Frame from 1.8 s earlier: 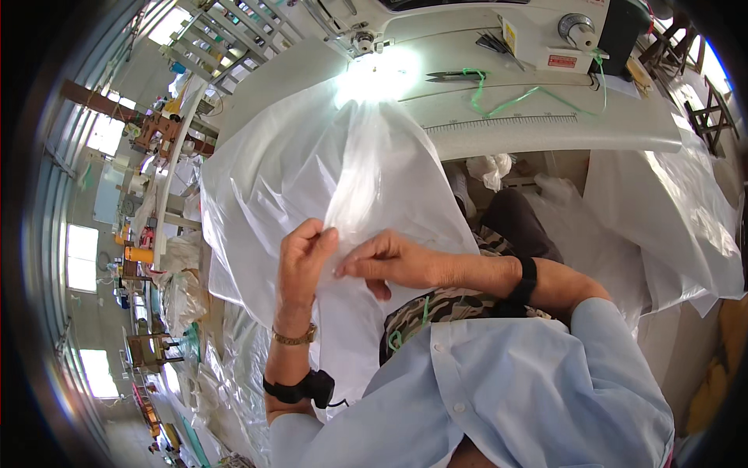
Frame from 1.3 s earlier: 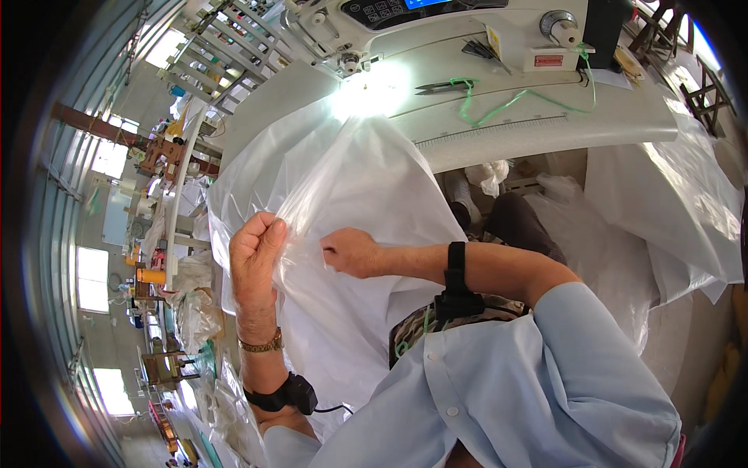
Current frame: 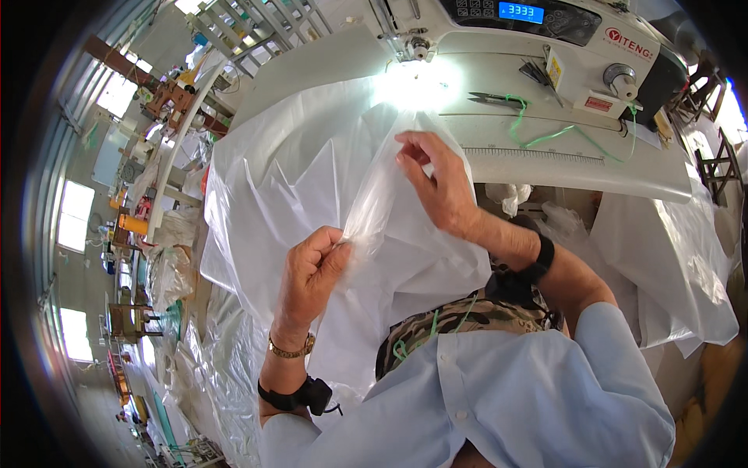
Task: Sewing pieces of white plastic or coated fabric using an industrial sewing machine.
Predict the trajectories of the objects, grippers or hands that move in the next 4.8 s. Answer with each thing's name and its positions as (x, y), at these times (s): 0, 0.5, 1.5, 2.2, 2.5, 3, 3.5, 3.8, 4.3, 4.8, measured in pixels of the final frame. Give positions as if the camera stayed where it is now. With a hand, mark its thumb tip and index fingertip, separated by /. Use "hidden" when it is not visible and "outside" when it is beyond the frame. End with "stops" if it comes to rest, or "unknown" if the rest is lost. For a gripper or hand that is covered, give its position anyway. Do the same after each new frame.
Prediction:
large white plastic bag with clear liner: (333, 205) (338, 227) (340, 234) (340, 233) (354, 220) (347, 223) (332, 223) (331, 223) (335, 215) (307, 171)
left hand: (346, 244)/(346, 252) (348, 247)/(351, 254) (333, 241)/(334, 243) (369, 258)/(371, 260) (364, 251)/(366, 263) (346, 246)/(343, 258) (359, 252)/(358, 254) (381, 260)/(377, 258) (375, 259)/(369, 264) (298, 189)/(300, 185)
right hand: (401, 162)/(402, 145) (368, 302)/(374, 305) (383, 291)/(374, 283) (376, 301)/(362, 314) (361, 313)/(353, 320) (470, 232)/(484, 217) (424, 260)/(436, 259) (405, 287)/(414, 282) (375, 319)/(372, 306) (261, 219)/(254, 208)

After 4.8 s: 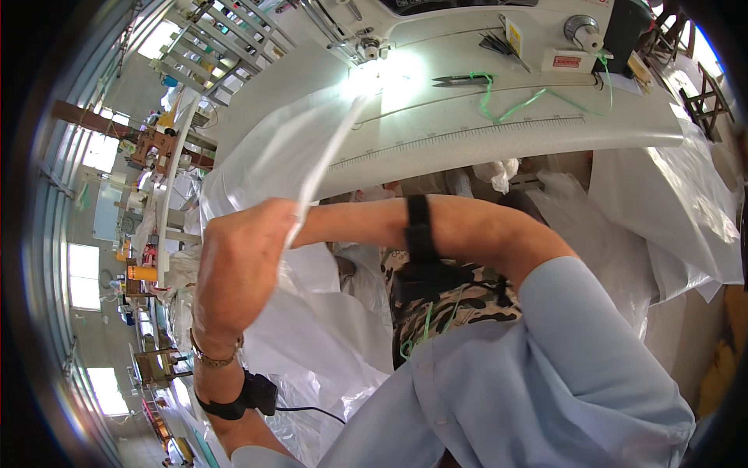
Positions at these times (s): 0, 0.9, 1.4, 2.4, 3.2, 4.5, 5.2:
large white plastic bag with clear liner: (286, 193) (286, 230) (289, 233) (296, 235) (302, 216) (299, 199) (310, 200)
left hand: (275, 214)/(278, 210) (364, 274)/(363, 262) (370, 269)/(355, 251) (373, 269)/(369, 252) (413, 239)/(408, 239) (319, 161)/(289, 151) (320, 157)/(294, 146)
right hand: (256, 246)/(247, 237) (374, 174)/(369, 168) (381, 162)/(378, 157) (380, 129)/(376, 117) (381, 124)/(386, 99) (393, 111)/(389, 95) (375, 264)/(384, 263)

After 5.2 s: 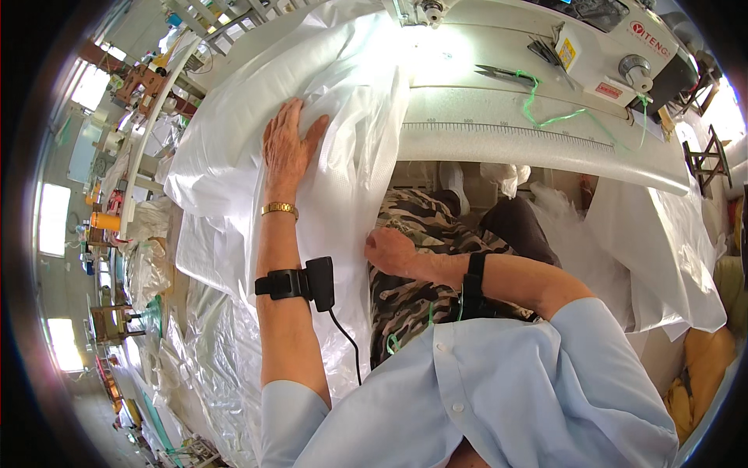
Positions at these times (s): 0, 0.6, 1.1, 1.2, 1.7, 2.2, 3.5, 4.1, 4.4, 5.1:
large white plastic bag with clear liner: (304, 164) (306, 170) (348, 181) (353, 180) (341, 183) (364, 218) (343, 229) (326, 221) (331, 239) (331, 229)
left hand: (328, 118)/(299, 101) (322, 118)/(296, 98) (306, 121)/(294, 109) (298, 133)/(286, 119) (251, 186)/(241, 186) (295, 258)/(291, 272) (338, 281)/(328, 298) (331, 274)/(334, 290) (351, 280)/(358, 293) (388, 275)/(381, 288)
right hand: (361, 248)/(370, 248) (371, 224)/(375, 233) (509, 224)/(519, 229) (515, 218)/(529, 218) (458, 203)/(457, 211) (410, 346)/(418, 343) (393, 304)/(395, 276) (391, 296)/(382, 280) (382, 328)/(367, 312) (496, 230)/(500, 224)

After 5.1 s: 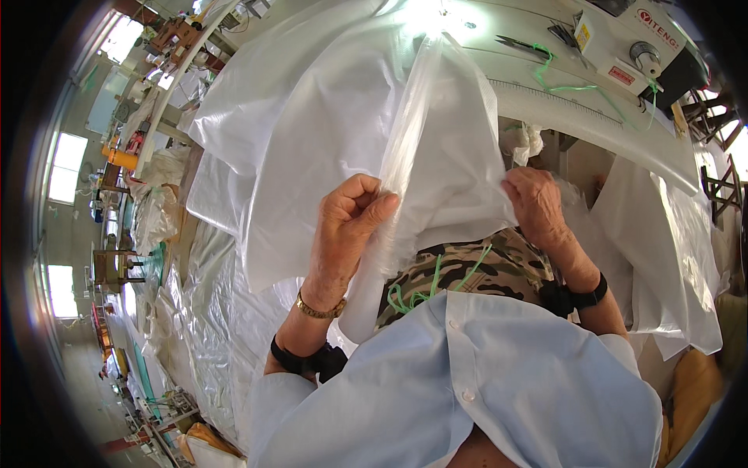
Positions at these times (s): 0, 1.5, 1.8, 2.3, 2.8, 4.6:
large white plastic bag with clear liner: (345, 152) (323, 119) (319, 142) (314, 153) (315, 147) (333, 128)
left hand: (392, 194)/(383, 209) (371, 221)/(376, 218) (388, 218)/(389, 213) (384, 223)/(383, 193) (378, 199)/(370, 194) (425, 200)/(424, 196)
right hand: (502, 184)/(507, 179) (346, 228)/(331, 213) (416, 140)/(420, 126) (419, 105)/(418, 98) (425, 111)/(426, 102) (439, 59)/(447, 39)

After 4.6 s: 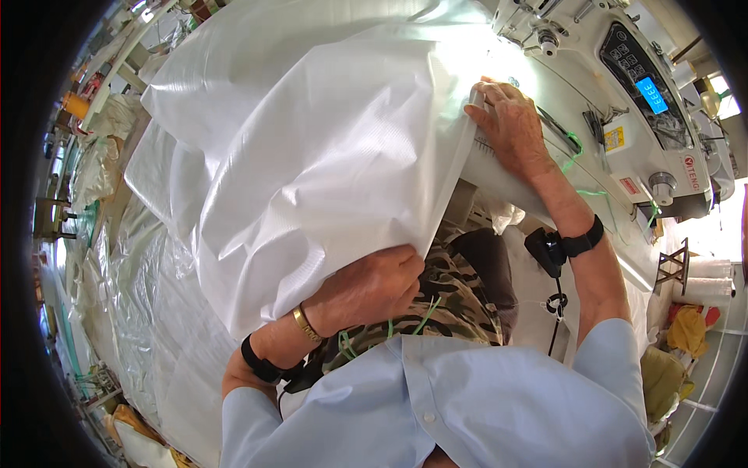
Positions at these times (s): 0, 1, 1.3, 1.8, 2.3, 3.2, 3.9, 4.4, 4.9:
large white plastic bag with clear liner: (316, 158) (299, 107) (303, 95) (314, 129) (335, 109) (370, 182) (391, 225) (341, 221) (311, 197)
left hand: (409, 278)/(409, 273) (475, 90)/(473, 85) (434, 116)/(426, 87) (361, 79)/(358, 73) (357, 81)/(354, 70) (371, 114)/(363, 106) (389, 278)/(371, 259) (123, 309)/(123, 306) unknown
right hand: (465, 108)/(481, 86) (479, 106)/(474, 88) (478, 100)/(477, 78) (392, 229)/(401, 226) (353, 228)/(352, 222) (408, 224)/(401, 224) (427, 293)/(416, 301) (430, 275)/(420, 286) (429, 280)/(419, 287)

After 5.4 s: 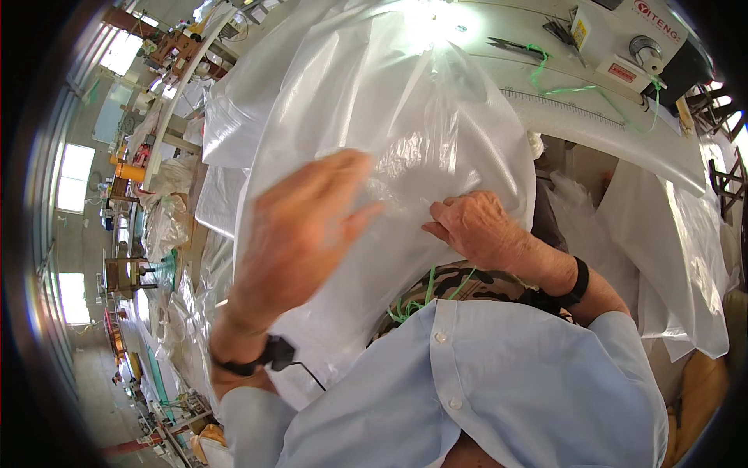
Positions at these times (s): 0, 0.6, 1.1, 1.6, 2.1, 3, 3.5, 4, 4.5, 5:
large white plastic bag with clear liner: (356, 158) (367, 158) (366, 148) (378, 122) (385, 125) (366, 100) (325, 73) (330, 123) (324, 152) (312, 161)
left hand: (358, 210)/(352, 163) (418, 138)/(407, 146) (420, 138)/(422, 146) (396, 131)/(401, 141) (389, 108)/(385, 120) (402, 118)/(395, 130) (396, 102)/(384, 106) (411, 164)/(404, 169) (422, 168)/(424, 172) (413, 173)/(408, 136)
right hand: (431, 229)/(443, 219) (449, 232)/(467, 224) (395, 243)/(418, 234) (372, 243)/(388, 235) (511, 165)/(526, 143) (381, 208)/(394, 197) (310, 205)/(309, 197) (426, 161)/(422, 149) (436, 157)/(427, 147) (432, 153)/(428, 147)

